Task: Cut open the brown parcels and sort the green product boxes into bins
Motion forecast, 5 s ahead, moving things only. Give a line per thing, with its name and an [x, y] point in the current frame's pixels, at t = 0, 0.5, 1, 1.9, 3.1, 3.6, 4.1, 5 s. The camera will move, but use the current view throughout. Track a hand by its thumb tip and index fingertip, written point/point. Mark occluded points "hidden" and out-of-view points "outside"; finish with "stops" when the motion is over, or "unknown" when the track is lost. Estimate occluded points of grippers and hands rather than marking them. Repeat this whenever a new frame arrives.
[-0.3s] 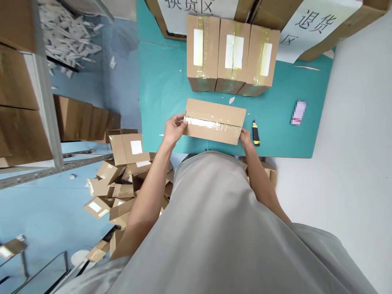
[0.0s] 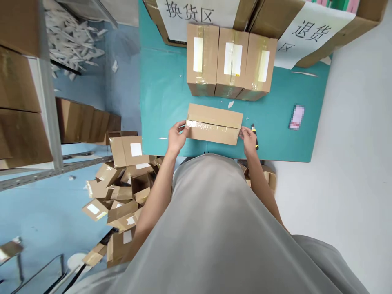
brown cardboard parcel: [214, 125] [214, 125] [211, 134] [212, 132] [207, 131] stops
green product box: hidden hidden [212, 121] [212, 121] [208, 125] [207, 128] [204, 109] hidden
left hand: [188, 126]/[187, 122] [194, 129]/[190, 133] [199, 153]/[195, 129] [204, 148]/[210, 134] [214, 128]/[205, 123] [207, 125]/[204, 117] [192, 113]/[171, 95] [232, 29]/outside
right hand: [242, 127]/[239, 127] [236, 128]/[243, 117] [235, 109]/[238, 109] [225, 131]/[222, 123] [208, 127]/[210, 124] unknown

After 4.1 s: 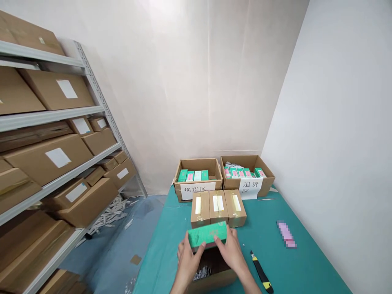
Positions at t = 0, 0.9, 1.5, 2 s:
green product box: [207, 236] [219, 184] [216, 179] [212, 174]
left hand: [199, 241]/[186, 232] [210, 205]/[206, 199] [216, 204]/[210, 196] [203, 197]/[202, 192]
right hand: [215, 236]/[221, 223] [230, 173]/[232, 164] [219, 170]/[223, 157] [221, 160]/[219, 153]

